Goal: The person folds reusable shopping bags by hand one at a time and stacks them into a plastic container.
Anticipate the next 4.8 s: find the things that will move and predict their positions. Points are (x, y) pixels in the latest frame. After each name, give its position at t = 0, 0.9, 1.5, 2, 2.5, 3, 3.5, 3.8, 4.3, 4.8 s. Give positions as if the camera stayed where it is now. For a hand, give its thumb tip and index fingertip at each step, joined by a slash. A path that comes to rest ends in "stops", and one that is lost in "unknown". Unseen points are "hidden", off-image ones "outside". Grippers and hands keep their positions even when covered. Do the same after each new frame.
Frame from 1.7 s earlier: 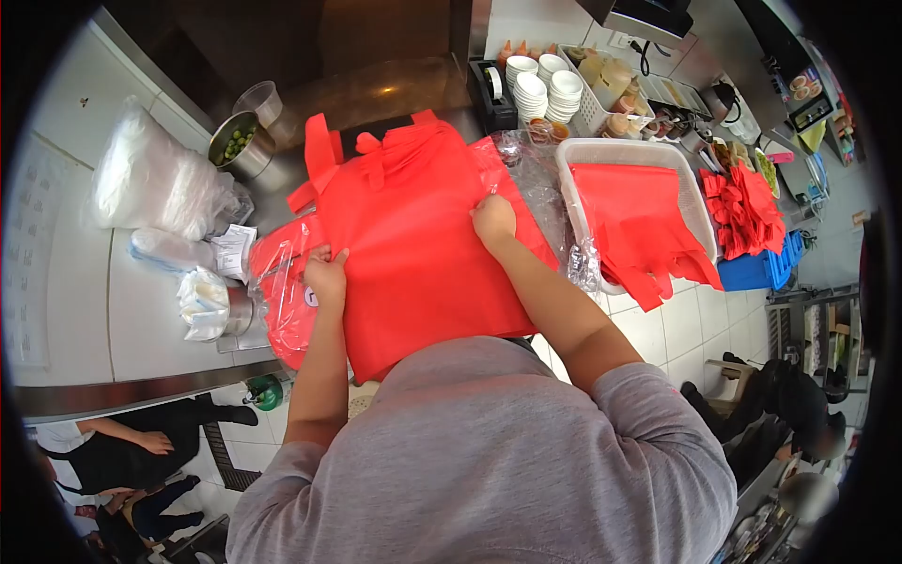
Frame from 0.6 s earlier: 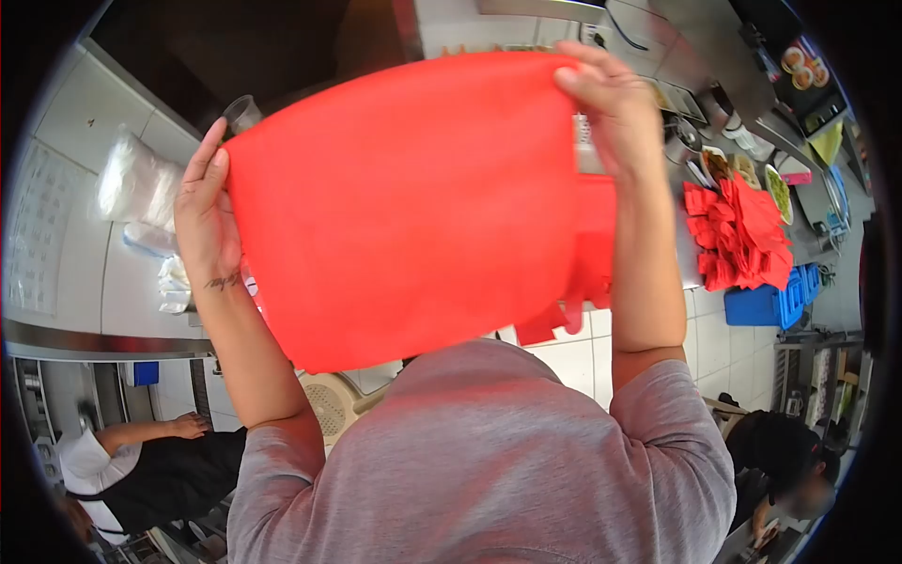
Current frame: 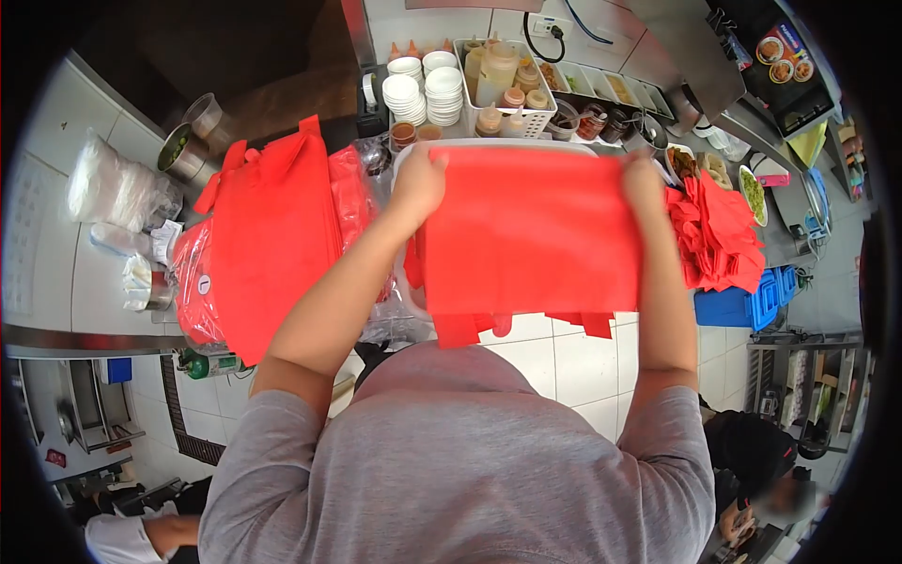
red reusable bag: (533, 233) (569, 200) (514, 237) (493, 241) (496, 230) (496, 230) (496, 230) (496, 230) (496, 230) hidden
red reusable bag: (275, 240) (275, 240) (275, 240) (275, 240) (272, 254) (265, 254) (275, 255) (257, 253) (289, 226) (493, 288)
left hand: (441, 154)/(433, 149) (479, 142)/(490, 72) (486, 216)/(494, 170) (438, 188)/(431, 152) (221, 255)/(207, 253) (217, 253)/(210, 256) (223, 247)/(221, 245) (197, 235)/(193, 237) (243, 251)/(250, 235) (437, 166)/(456, 140)
right hand: (625, 156)/(628, 159) (708, 150)/(702, 138) (539, 191)/(556, 158) (538, 196)/(548, 161) (289, 222)/(293, 199) (315, 206)/(323, 202) (319, 201)/(324, 196) (314, 189)/(312, 188) (340, 126)/(341, 113) (776, 285)/(794, 260)

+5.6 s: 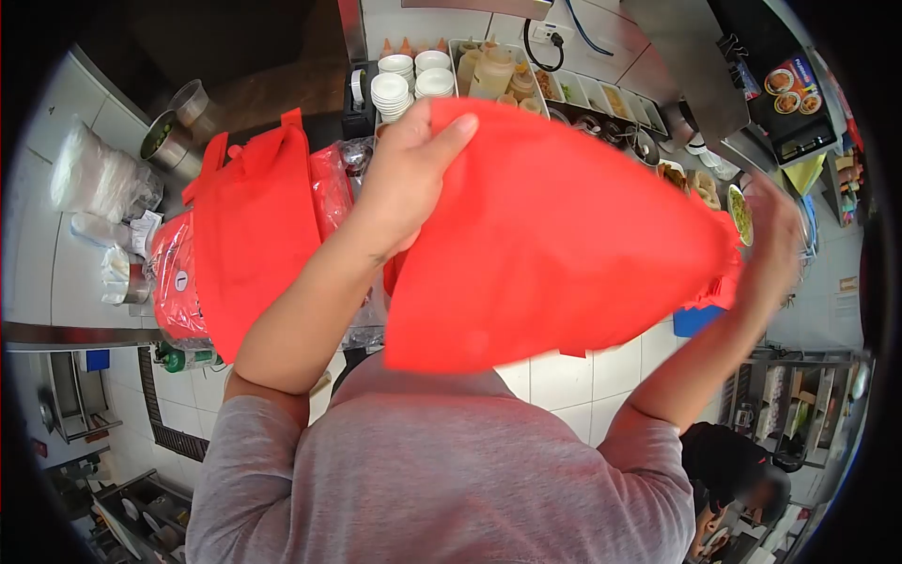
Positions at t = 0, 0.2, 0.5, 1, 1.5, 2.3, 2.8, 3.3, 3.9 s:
red reusable bag: (543, 233) (487, 252) (514, 266) (521, 245) (486, 258) (464, 242) stops
red reusable bag: (254, 233) (254, 233) (254, 233) (254, 233) (254, 233) (254, 233) (248, 253) (246, 253) (228, 254)
left hand: (470, 115)/(478, 106) (419, 171)/(417, 144) (507, 209)/(548, 198) (428, 204)/(453, 159) (465, 236)/(458, 195) (416, 247)/(426, 236) (205, 261)/(193, 261) (196, 267)/(193, 273) (147, 236)/(148, 235)
right hand: (771, 192)/(763, 178) (583, 207)/(582, 183) (584, 218)/(584, 154) (610, 196)/(616, 179) (506, 223)/(512, 187) (557, 278)/(577, 233) (264, 232)/(278, 210) (284, 229)/(304, 213) (275, 179)/(279, 162)

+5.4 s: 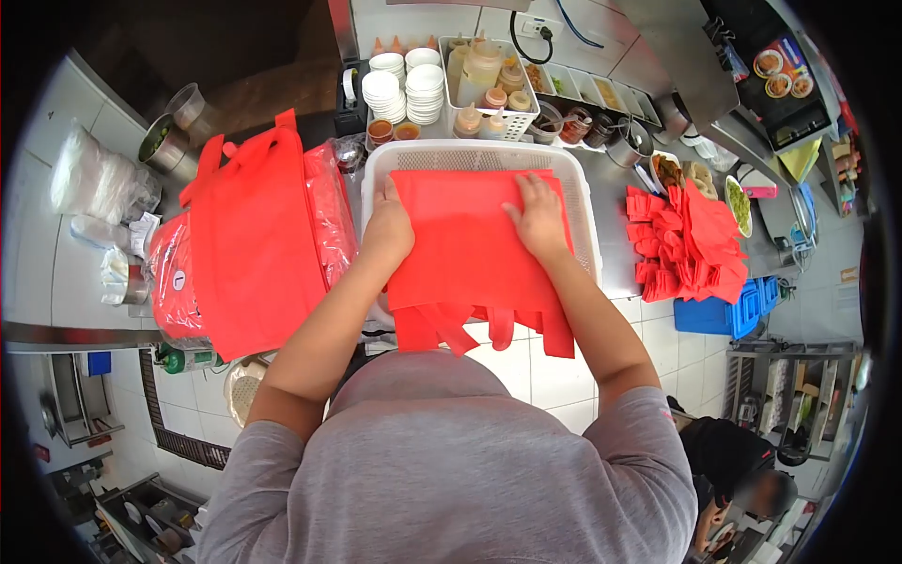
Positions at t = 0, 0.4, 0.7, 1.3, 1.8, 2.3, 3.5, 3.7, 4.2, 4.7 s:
red reusable bag: (254, 247) (254, 247) (254, 247) (254, 247) (254, 247) (254, 247) (254, 247) (256, 250) (254, 245) (232, 249)
left hand: (396, 216)/(383, 175) (442, 246)/(434, 196) (446, 199)/(438, 163) (414, 193)/(410, 179) (409, 188)/(407, 181) (412, 249)/(399, 246) (205, 242)/(199, 235) (197, 253)/(184, 250) (187, 241)/(187, 238) (137, 209)/(138, 204)
right hand: (512, 197)/(527, 171) (499, 212)/(509, 180) (516, 189)/(528, 169) (540, 192)/(541, 179) (539, 198)/(543, 180) (513, 248)/(514, 220) (344, 225)/(335, 200) (249, 232)/(249, 216) (292, 203)/(305, 194) (302, 174)/(304, 159)

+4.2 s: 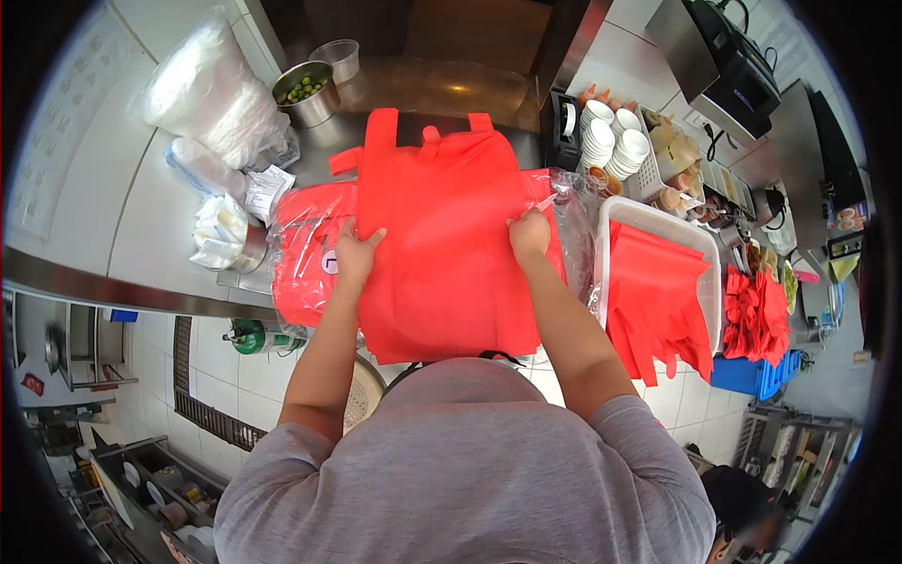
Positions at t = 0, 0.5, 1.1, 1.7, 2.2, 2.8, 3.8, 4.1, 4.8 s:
red reusable bag: (444, 247) (449, 250) (639, 287) (636, 291) (620, 287) (636, 282) (636, 282) hidden hidden
red reusable bag: hidden hidden hidden (514, 251) (514, 251) (452, 251) (495, 246) (717, 355) (671, 297)
left hand: (374, 221)/(368, 217) (374, 164)/(373, 157) (688, 153)/(684, 154) (638, 258)/(634, 222) (638, 296)/(635, 246) (391, 248)/(369, 237) (399, 170)/(391, 132) (673, 291)/(678, 283) (625, 230)/(633, 225)
right hand: (511, 218)/(525, 214) (565, 204)/(568, 190) (772, 299)/(773, 282) (711, 268)/(724, 254) (668, 278)/(678, 248) (555, 264)/(549, 239) (656, 201)/(662, 179) (824, 355)/(828, 350) (712, 256)/(712, 255)

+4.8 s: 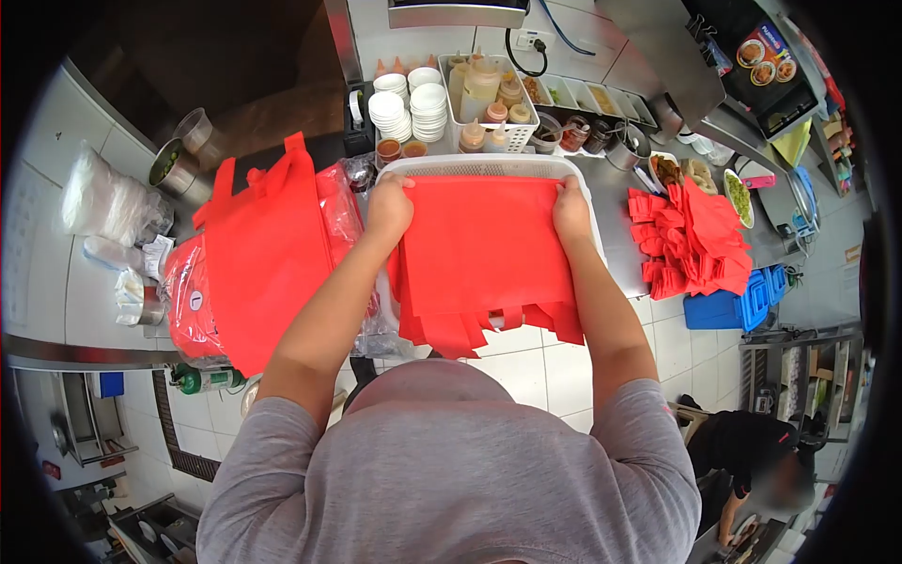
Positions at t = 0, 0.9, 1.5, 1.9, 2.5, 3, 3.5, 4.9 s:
red reusable bag: (486, 247) (479, 246) (470, 252) (414, 242) (414, 242) (414, 242) (414, 242) hidden
red reusable bag: (268, 261) (268, 261) (268, 261) (268, 261) (277, 266) (260, 263) (282, 348) (498, 227)
left hand: (398, 193)/(410, 183) (464, 238)/(456, 197) (450, 195)/(458, 168) (371, 202)/(365, 169) (219, 269)/(212, 269) (208, 264)/(206, 257) (163, 388)/(210, 319) (400, 161)/(401, 167)
right hand: (561, 181)/(564, 180) (500, 223)/(512, 189) (500, 220)/(511, 192) (476, 179)/(481, 154) (319, 222)/(327, 219) (272, 211)/(288, 182) (436, 340)/(495, 240) (568, 202)/(575, 169)

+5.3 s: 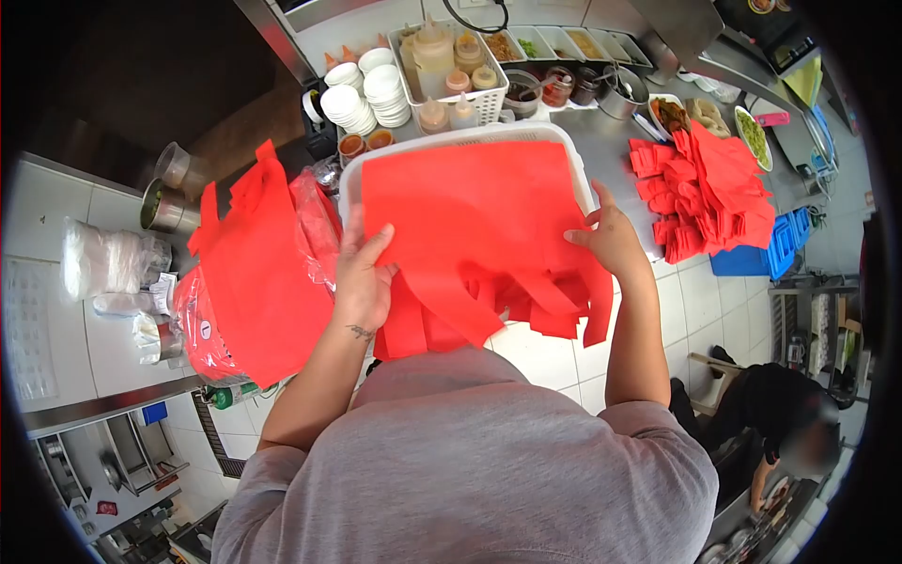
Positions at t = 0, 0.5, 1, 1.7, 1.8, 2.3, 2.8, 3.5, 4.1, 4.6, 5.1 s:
red reusable bag: (476, 219) (480, 235) (478, 230) (473, 224) (470, 226) (470, 238) (467, 234) (484, 220) (484, 220) (484, 220) hidden
red reusable bag: (261, 282) (261, 282) (261, 282) (261, 282) (261, 282) (261, 282) (261, 282) (270, 276) (263, 280) (257, 275) (226, 320)
left hand: (399, 231)/(367, 199) (387, 296)/(369, 254) (375, 304)/(355, 253) (456, 263)/(443, 218) (453, 240)/(437, 196) (414, 192)/(419, 169) (410, 185)/(419, 167) (230, 291)/(212, 290) (212, 293)/(208, 297) (203, 284)/(196, 282) (128, 323)/(113, 300)
right hand: (572, 237)/(597, 185) (588, 251)/(593, 213) (600, 299)/(615, 248) (516, 264)/(515, 224) (510, 220)/(509, 180) (500, 172)/(496, 149) (507, 168)/(497, 154) (282, 263)/(276, 251) (296, 229)/(303, 228) (299, 234)/(304, 230) (263, 261)/(276, 249)

